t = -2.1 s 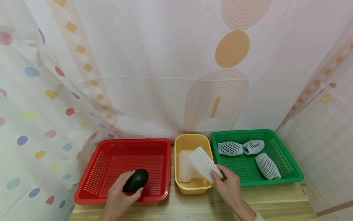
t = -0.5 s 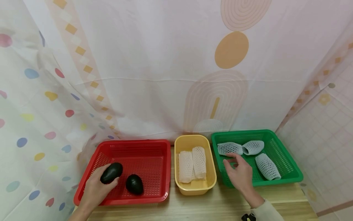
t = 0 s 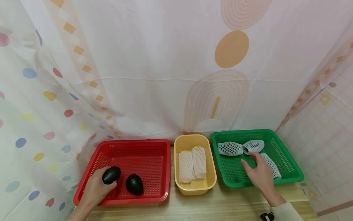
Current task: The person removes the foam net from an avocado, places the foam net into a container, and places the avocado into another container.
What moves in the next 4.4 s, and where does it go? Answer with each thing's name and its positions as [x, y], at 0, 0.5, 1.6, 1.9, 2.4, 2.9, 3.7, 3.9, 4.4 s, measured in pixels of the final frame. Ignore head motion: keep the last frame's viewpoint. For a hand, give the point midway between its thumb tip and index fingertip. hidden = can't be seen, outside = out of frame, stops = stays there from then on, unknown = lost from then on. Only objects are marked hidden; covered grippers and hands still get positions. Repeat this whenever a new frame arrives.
dark green avocado: [111, 175] [111, 177] [112, 181] [111, 181] [108, 182] [104, 187] stops
dark green avocado: [270, 165] [262, 161] [264, 162] [265, 162] [268, 157] [269, 155] [264, 156] [260, 157] [251, 162]
white foam net: [270, 165] [261, 160] [263, 161] [264, 160] [267, 156] [268, 154] [263, 154] [259, 155] [249, 160]
left hand: [107, 174] [106, 177] [105, 180] [104, 181] [104, 178] [105, 169] [115, 160] [120, 160] [137, 168]
right hand: [236, 155] [247, 156] [255, 164] [255, 166] [259, 159] [261, 154] [253, 155] [249, 156] [241, 160]

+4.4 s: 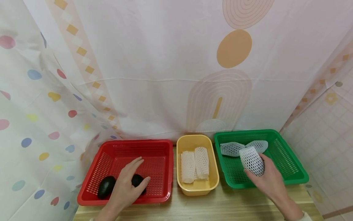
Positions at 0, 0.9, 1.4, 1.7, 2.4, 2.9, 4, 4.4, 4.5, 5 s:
dark green avocado: [254, 163] [231, 182] [219, 196] [214, 203] [204, 214] [200, 215] [200, 215] [198, 216] [197, 216] [193, 216]
white foam net: [252, 161] [229, 180] [217, 194] [212, 201] [201, 213] stops
left hand: [139, 168] [160, 184] [170, 192] [174, 196] [182, 208] [182, 210] [186, 215] stops
right hand: [243, 161] [220, 179] [208, 194] [203, 200] [191, 212] [188, 214] [193, 213] stops

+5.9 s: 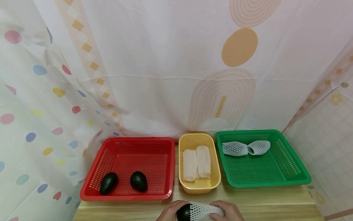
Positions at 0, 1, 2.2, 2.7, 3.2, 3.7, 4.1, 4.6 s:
dark green avocado: [186, 213] [185, 213] [160, 185] [153, 176] [152, 173] [154, 171] stops
white foam net: [205, 212] [214, 209] [220, 178] [216, 165] [208, 155] [207, 151] [198, 152] [189, 161]
left hand: [182, 211] [177, 209] [152, 185] [147, 175] [147, 171] stops
right hand: [201, 208] [210, 206] [219, 178] [214, 165] [207, 156] [205, 151] [197, 151] [206, 147]

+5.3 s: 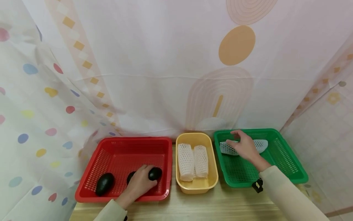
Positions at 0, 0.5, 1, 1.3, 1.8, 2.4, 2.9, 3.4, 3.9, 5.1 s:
dark green avocado: [231, 148] [231, 148] [230, 148] [230, 149] [231, 150] [233, 147] [234, 146] [237, 145] [238, 153] [218, 190]
white foam net: [229, 148] [229, 148] [228, 148] [228, 149] [229, 150] [231, 146] [231, 145] [234, 144] [234, 152] [214, 190]
left hand: [148, 173] [150, 173] [150, 174] [150, 173] [150, 174] [145, 170] [146, 167] [147, 169] [151, 171] [171, 194]
right hand: [220, 136] [221, 140] [223, 147] [224, 149] [225, 150] [226, 146] [226, 145] [229, 144] [228, 151] [208, 188]

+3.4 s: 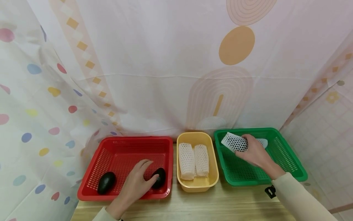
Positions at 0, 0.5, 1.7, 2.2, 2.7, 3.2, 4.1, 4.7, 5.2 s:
dark green avocado: [237, 144] [238, 151] [218, 186] [211, 203] [207, 205] [202, 205] [200, 208] [192, 209] [190, 210]
white foam net: [234, 142] [234, 150] [215, 186] [209, 203] [205, 205] [200, 205] [202, 208] [200, 209] [199, 208]
left hand: [148, 167] [153, 170] [172, 192] [178, 204] [180, 208] [180, 204] [184, 205] [182, 208] [187, 209]
right hand: [229, 143] [229, 150] [209, 186] [201, 200] [197, 202] [192, 203] [195, 205] stops

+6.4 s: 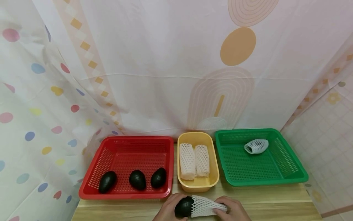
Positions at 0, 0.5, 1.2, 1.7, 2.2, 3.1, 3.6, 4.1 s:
dark green avocado: [185, 207] [183, 209] [171, 198] [158, 185] [143, 179] [123, 172] [122, 166] [121, 164]
white foam net: [207, 207] [211, 205] [214, 195] [217, 174] [215, 159] [210, 147] [204, 143] [198, 150]
left hand: [181, 205] [181, 207] [167, 196] [154, 183] [140, 176] [120, 170] [117, 164] [117, 162]
right hand: [204, 205] [208, 205] [215, 196] [217, 178] [213, 162] [207, 148] [201, 146] [204, 146]

